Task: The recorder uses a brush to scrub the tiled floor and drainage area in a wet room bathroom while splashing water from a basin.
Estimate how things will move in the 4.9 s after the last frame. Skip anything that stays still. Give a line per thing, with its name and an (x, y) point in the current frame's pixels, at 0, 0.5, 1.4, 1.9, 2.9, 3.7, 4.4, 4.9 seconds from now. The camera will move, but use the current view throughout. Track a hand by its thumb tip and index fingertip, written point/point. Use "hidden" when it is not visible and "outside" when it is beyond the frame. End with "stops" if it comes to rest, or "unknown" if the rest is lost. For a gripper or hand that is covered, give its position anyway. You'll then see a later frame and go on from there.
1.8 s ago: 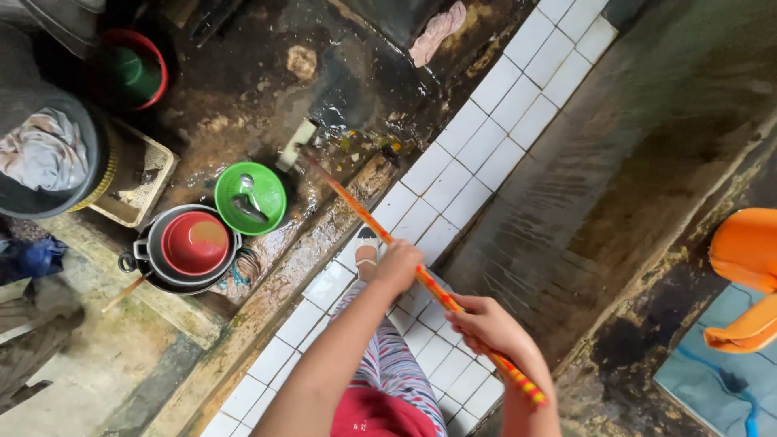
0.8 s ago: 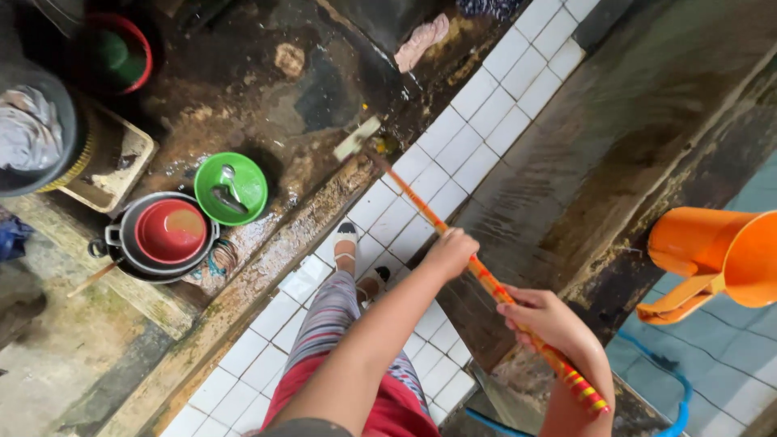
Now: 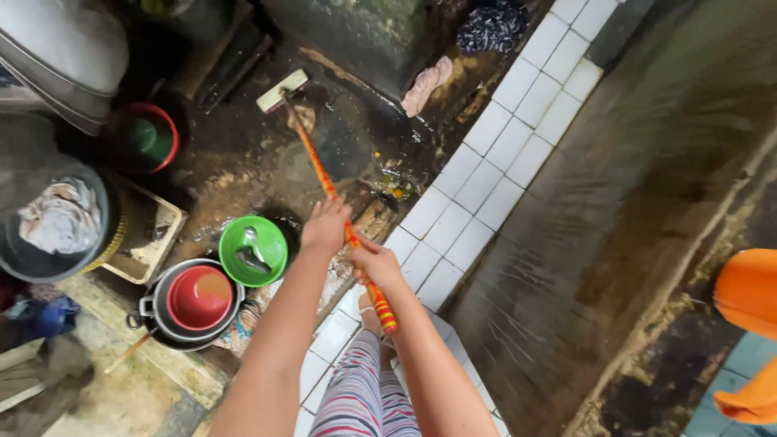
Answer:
long orange-handled scrub brush: (328, 188) (423, 246) (427, 290) (421, 271) (591, 262) (471, 177) outside outside
orange plastic water dipper: (750, 303) (750, 303) (750, 303) (750, 303) (721, 315) outside (238, 186) (196, 101)
left hand: (346, 227)/(347, 217) (469, 325)/(460, 314) (454, 370)/(452, 364) (463, 327)/(450, 327) (671, 334)/(680, 323) (500, 171)/(500, 163) outside outside
right hand: (351, 254)/(352, 236) (477, 372)/(469, 355) (481, 426)/(471, 401) (486, 366)/(462, 357) (693, 363)/(699, 360) outside (242, 241)/(251, 239) (200, 196)/(207, 173)

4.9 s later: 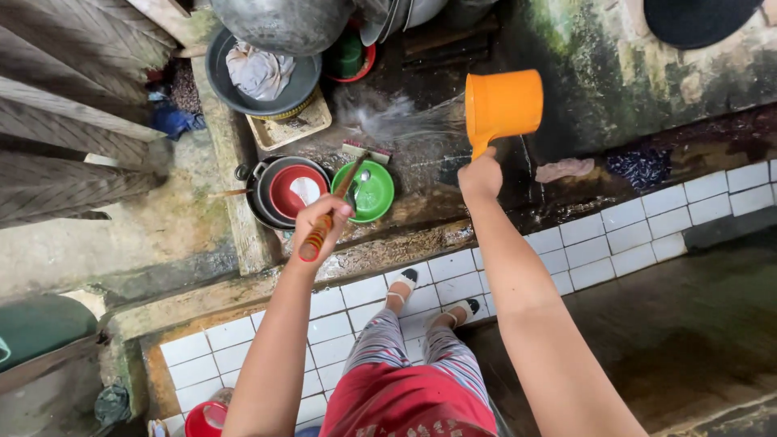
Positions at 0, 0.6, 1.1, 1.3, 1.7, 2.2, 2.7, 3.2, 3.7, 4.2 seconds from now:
long orange-handled scrub brush: (340, 194) (498, 240) (639, 377) (650, 384) (663, 376) (677, 316) (640, 170) (475, 56) (449, 101) (517, 192)
orange plastic water dipper: (503, 106) (646, 192) outside outside outside outside (706, 248) (562, 77) outside (764, 200)
left hand: (348, 210)/(350, 214) (543, 299)/(546, 291) outside outside outside/(687, 432) (727, 358)/(739, 345) (640, 189)/(638, 175) (488, 37)/(481, 37) (464, 92)/(455, 92) (553, 225)/(547, 221)
right hand: (467, 166)/(487, 157) (591, 256)/(615, 252) outside outside outside outside (684, 322)/(683, 314) (536, 132)/(544, 128) (522, 88)/(547, 62) (674, 242)/(691, 245)

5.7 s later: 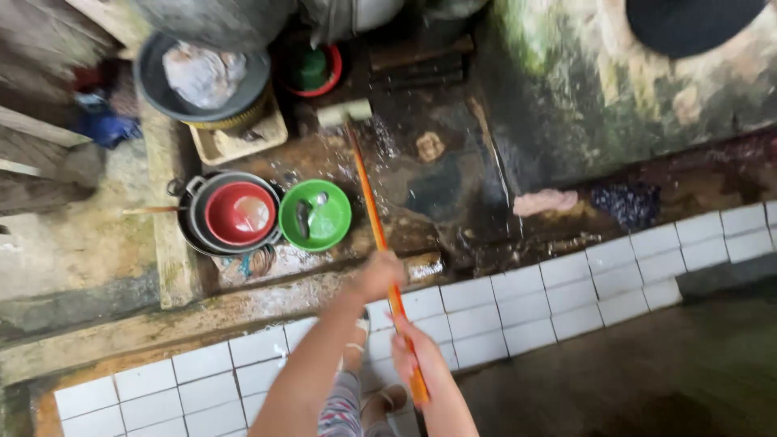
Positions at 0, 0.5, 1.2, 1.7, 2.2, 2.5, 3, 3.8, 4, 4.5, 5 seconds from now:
long orange-handled scrub brush: (378, 231) (391, 190) (410, 152) (402, 191) (389, 228) (360, 217) (390, 194) (458, 203) (465, 208) (494, 213) (497, 215)
left hand: (399, 287)/(396, 287) (426, 259)/(421, 259) (447, 205)/(444, 204) (458, 252)/(454, 252) (464, 285)/(458, 284) (425, 269)/(418, 270) (425, 259)/(423, 262) (480, 279)/(478, 280) (490, 286)/(488, 287) (504, 284)/(500, 281) (496, 296)/(492, 295)
right hand: (400, 318)/(389, 326) (439, 297)/(430, 293) (469, 232)/(465, 239) (491, 288)/(470, 280) (492, 335)/(479, 324) (456, 311)/(441, 308) (443, 295)/(436, 287) (503, 321)/(489, 318) (516, 330)/(500, 320) (531, 318)/(521, 313) (519, 333)/(506, 328)

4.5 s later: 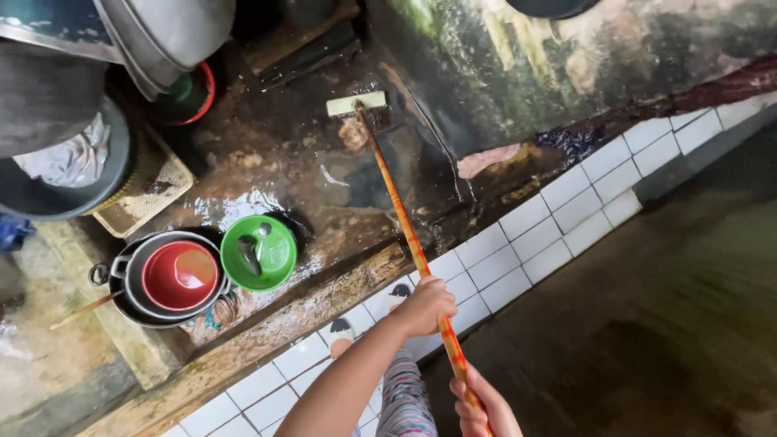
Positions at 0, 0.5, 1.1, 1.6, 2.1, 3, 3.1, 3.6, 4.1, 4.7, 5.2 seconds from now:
long orange-handled scrub brush: (413, 243) (416, 244) (438, 254) (446, 301) (443, 337) (440, 405) (434, 392) (408, 403) (412, 407) (377, 389) (378, 378)
left hand: (443, 311)/(438, 310) (439, 325)/(435, 327) (463, 351)/(458, 348) (460, 407)/(460, 407) (444, 434)/(441, 433) outside outside/(414, 436) outside outside outside outside
right hand: (467, 363)/(456, 363) (460, 379)/(446, 377) (478, 407)/(465, 390) outside/(459, 433) outside outside outside outside outside outside outside

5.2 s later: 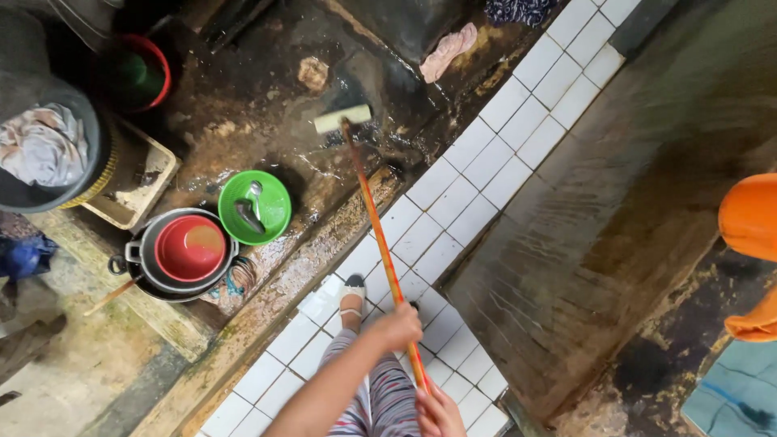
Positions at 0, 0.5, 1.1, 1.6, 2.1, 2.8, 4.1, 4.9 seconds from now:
long orange-handled scrub brush: (382, 245) (357, 138) (333, 134) (330, 189) (319, 229) (308, 232) (342, 344) (337, 343)
left hand: (412, 335)/(410, 337) (374, 185)/(380, 189) (363, 177)/(361, 172) (366, 237)/(368, 236) (371, 287)/(372, 286) (357, 273)/(359, 268) (403, 426)/(401, 421) (393, 398)/(395, 395)
right hand: (423, 392)/(421, 367) (384, 221)/(376, 218) (366, 208)/(358, 207) (387, 282)/(380, 286) (423, 340)/(412, 331) (379, 312)/(372, 302) outside outside/(415, 428)

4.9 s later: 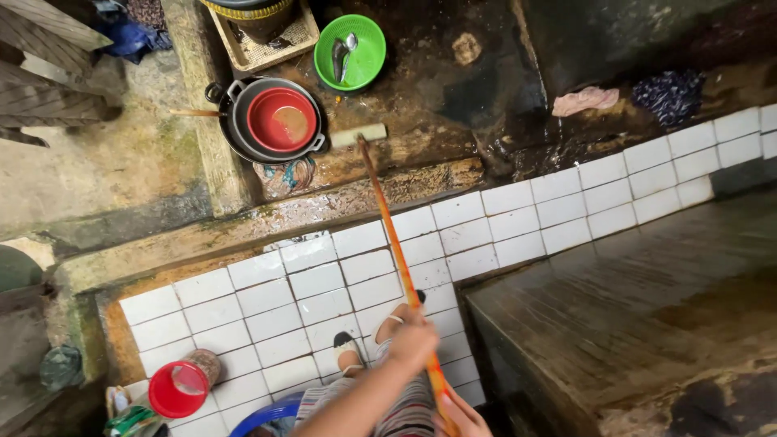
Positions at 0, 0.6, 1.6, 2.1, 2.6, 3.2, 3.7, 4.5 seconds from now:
long orange-handled scrub brush: (401, 265) (501, 251) (717, 325) (761, 239) (524, 78) (220, 128) (214, 127) (406, 154)
orange plastic water dipper: hidden outside outside outside outside (345, 49) (373, 56) (500, 38)
left hand: (424, 342)/(425, 341) (539, 300)/(546, 299) (739, 390)/(736, 377) outside (587, 75)/(546, 92) (257, 107)/(241, 124) (246, 109)/(225, 129) (441, 158)/(425, 163)
right hand: (438, 394)/(433, 377) (700, 349)/(689, 335) outside outside (747, 329)/(733, 323) (370, 113)/(378, 115) (366, 104)/(370, 108) (459, 147)/(485, 130)

